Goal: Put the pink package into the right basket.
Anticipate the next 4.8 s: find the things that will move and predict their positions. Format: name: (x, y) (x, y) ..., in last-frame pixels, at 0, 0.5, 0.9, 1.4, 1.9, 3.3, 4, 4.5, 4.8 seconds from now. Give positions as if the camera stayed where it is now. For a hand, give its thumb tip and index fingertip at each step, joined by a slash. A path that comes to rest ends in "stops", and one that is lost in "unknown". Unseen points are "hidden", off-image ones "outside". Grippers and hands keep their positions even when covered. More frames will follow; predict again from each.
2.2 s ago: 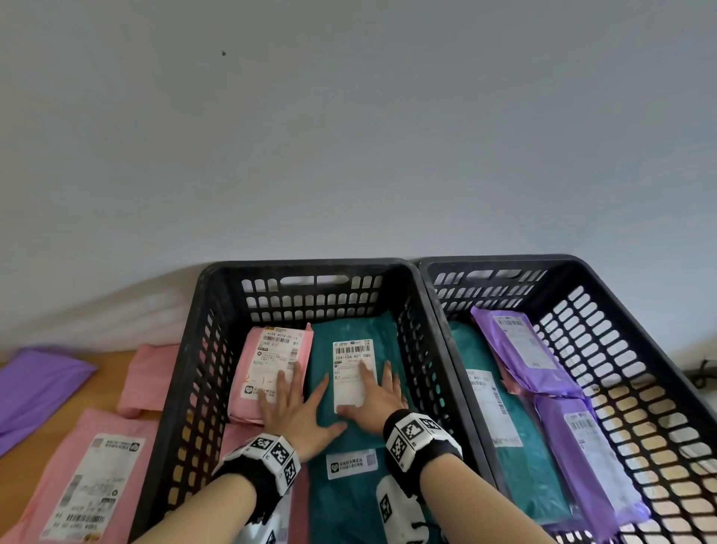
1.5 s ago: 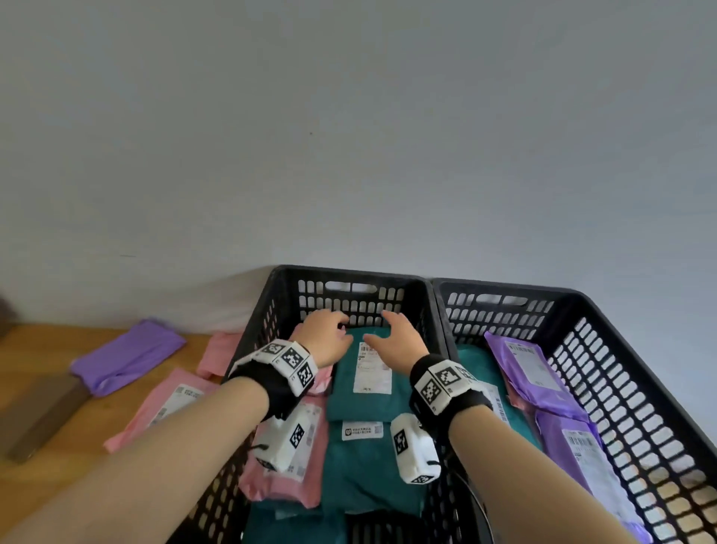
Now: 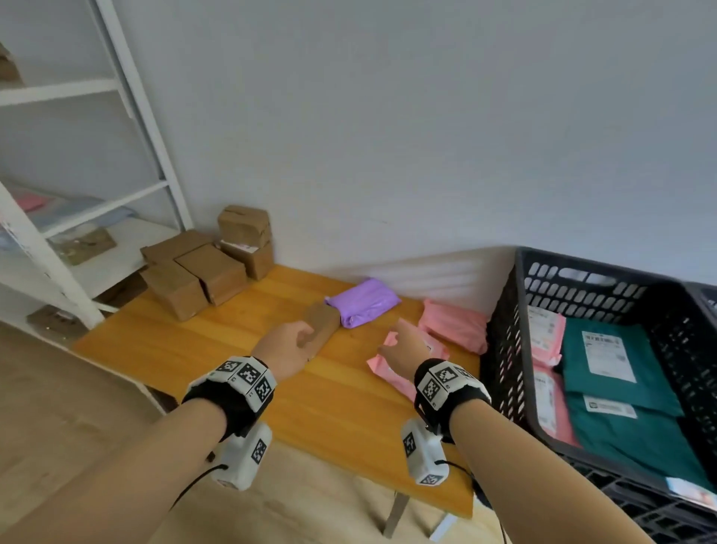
pink package with white label: (394, 366) (394, 366) (408, 357) (409, 364) (396, 353) (244, 286) (266, 248) (256, 223) (254, 207)
left hand: (312, 340)/(312, 329) (340, 356)/(339, 340) (373, 360)/(373, 349) (382, 370)/(377, 365) (379, 358)/(370, 346) (224, 255)/(232, 237) (223, 253)/(237, 221) (220, 245)/(233, 220) (218, 224)/(222, 204)
right hand: (384, 346)/(392, 326) (391, 367)/(401, 353) (405, 377)/(425, 358) (410, 379)/(422, 371) (398, 365)/(408, 357) (246, 285)/(251, 277) (254, 240)/(272, 227) (243, 211)/(263, 193) (258, 228)/(278, 189)

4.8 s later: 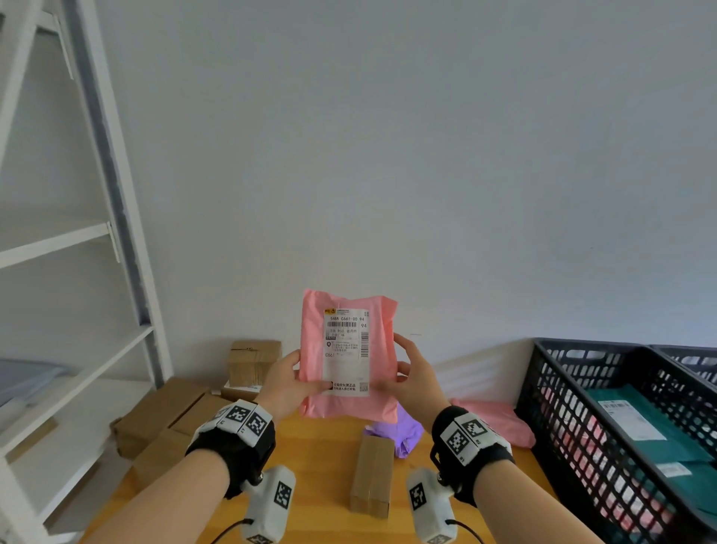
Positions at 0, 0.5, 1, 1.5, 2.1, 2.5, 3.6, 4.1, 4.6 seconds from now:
pink package with white label: (348, 356) (348, 348) (382, 406) (492, 507) outside outside outside outside outside
left hand: (330, 387)/(321, 361) (326, 379)/(319, 349) (354, 435)/(350, 401) (457, 533)/(450, 476) outside outside outside outside outside
right hand: (382, 382)/(388, 336) (378, 377)/(388, 329) (416, 443)/(423, 393) outside/(550, 508) outside outside outside outside outside

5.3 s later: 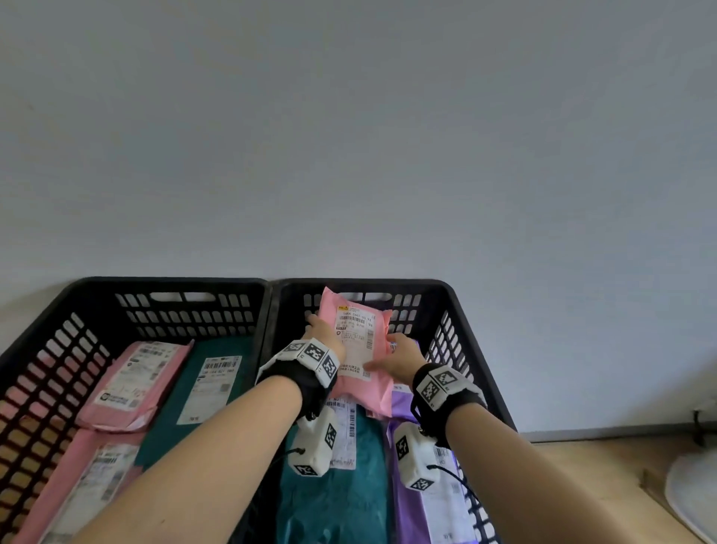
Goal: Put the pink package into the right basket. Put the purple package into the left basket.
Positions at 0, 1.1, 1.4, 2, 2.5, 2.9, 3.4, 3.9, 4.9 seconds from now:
pink package with white label: (357, 348) (330, 373) (332, 382) stops
left hand: (329, 343)/(307, 319) (349, 384)/(338, 356) (349, 393)/(338, 367) (356, 402)/(341, 374) (358, 418)/(344, 387) (362, 454)/(353, 406) (365, 448)/(352, 402) (359, 407)/(336, 365) outside
right hand: (364, 370)/(382, 342) (350, 384)/(368, 352) (353, 391)/(372, 363) (355, 399)/(370, 372) (361, 412)/(381, 377) (363, 446)/(386, 399) (370, 441)/(392, 395) (373, 395)/(393, 354) outside

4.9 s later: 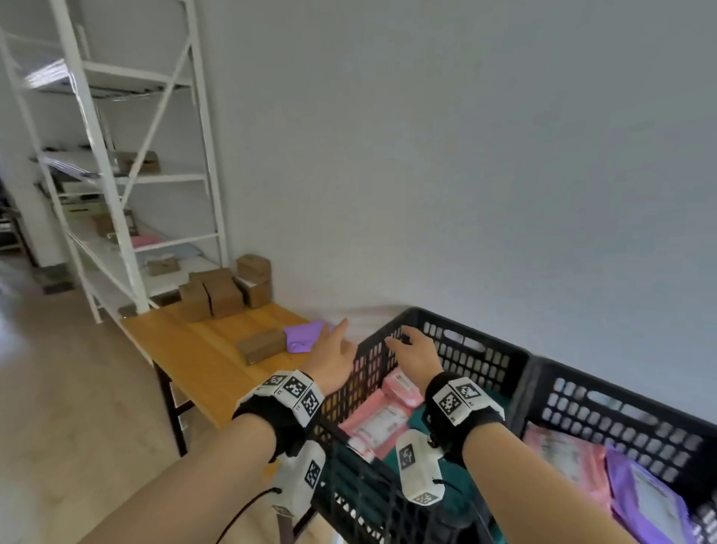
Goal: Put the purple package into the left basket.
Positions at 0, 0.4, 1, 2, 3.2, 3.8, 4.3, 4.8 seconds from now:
purple package with white label: (305, 335) (305, 335) (305, 335) (305, 335) (309, 327) (307, 309) (283, 306) (249, 295)
left hand: (351, 340)/(343, 317) (248, 330)/(249, 313) (238, 326)/(238, 315) (280, 317)/(285, 319) (298, 326)/(289, 325) (298, 305)/(294, 309) (271, 297)/(276, 303) (232, 294)/(242, 298)
right hand: (387, 338)/(400, 327) (300, 335)/(308, 335) (282, 323)/(291, 318) (297, 335)/(309, 335) (300, 326)/(315, 333) (304, 312)/(317, 319) (280, 317)/(286, 316) (248, 313)/(257, 307)

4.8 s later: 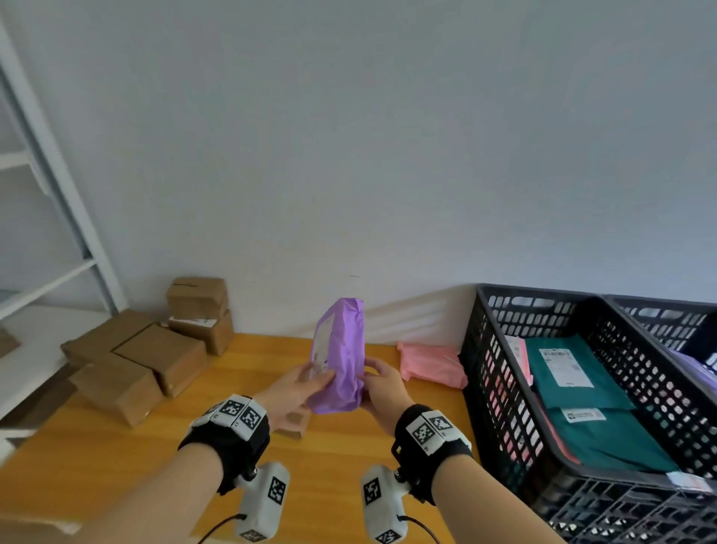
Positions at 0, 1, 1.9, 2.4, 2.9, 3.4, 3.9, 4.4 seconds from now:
purple package with white label: (338, 356) (239, 419) (233, 457) (218, 404) (221, 361) (206, 335) (197, 335) (195, 342)
left hand: (336, 370)/(322, 363) (217, 401)/(200, 337) (209, 431)/(215, 424) (191, 386)/(173, 396) (181, 353)/(160, 365) (162, 348)/(159, 326) (156, 353)/(144, 317) (140, 363)/(138, 318)
right hand: (357, 383)/(353, 366) (257, 455)/(289, 398) (259, 426)/(235, 404) (243, 394)/(279, 326) (233, 393)/(258, 339) (228, 363)/(243, 309) (220, 361)/(242, 307) (213, 370)/(240, 317)

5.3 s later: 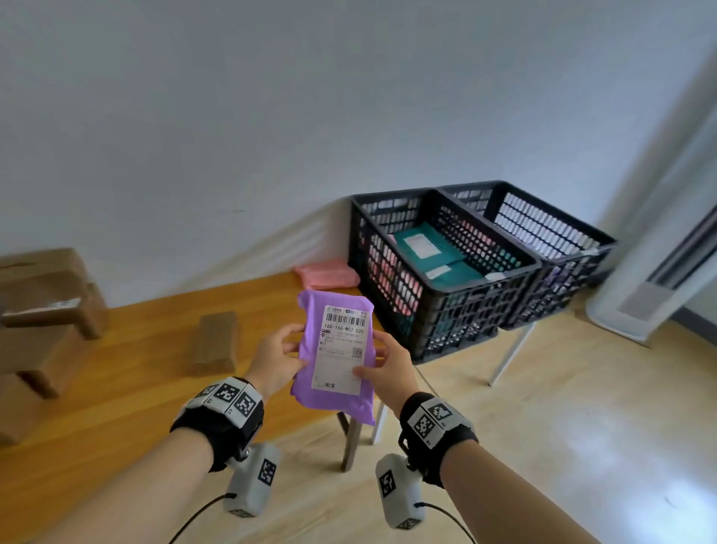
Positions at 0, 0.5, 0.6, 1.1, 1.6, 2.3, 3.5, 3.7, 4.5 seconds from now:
purple package with white label: (336, 354) (466, 327) (483, 317) (516, 245) (479, 204) (436, 253) (414, 287) stops
left hand: (303, 364)/(308, 330) (436, 328)/(431, 303) (453, 317)/(447, 291) (488, 243)/(486, 226) (452, 207)/(455, 201) (427, 248)/(412, 235) (420, 289)/(395, 264) (421, 295)/(395, 271) (418, 292)/(395, 262)
right hand: (355, 372)/(362, 337) (479, 336)/(481, 311) (495, 325)/(494, 301) (522, 248)/(519, 232) (486, 204)/(479, 196) (445, 246)/(436, 249) (426, 287)/(401, 259) (425, 291)/(401, 265) (424, 280)/(401, 261)

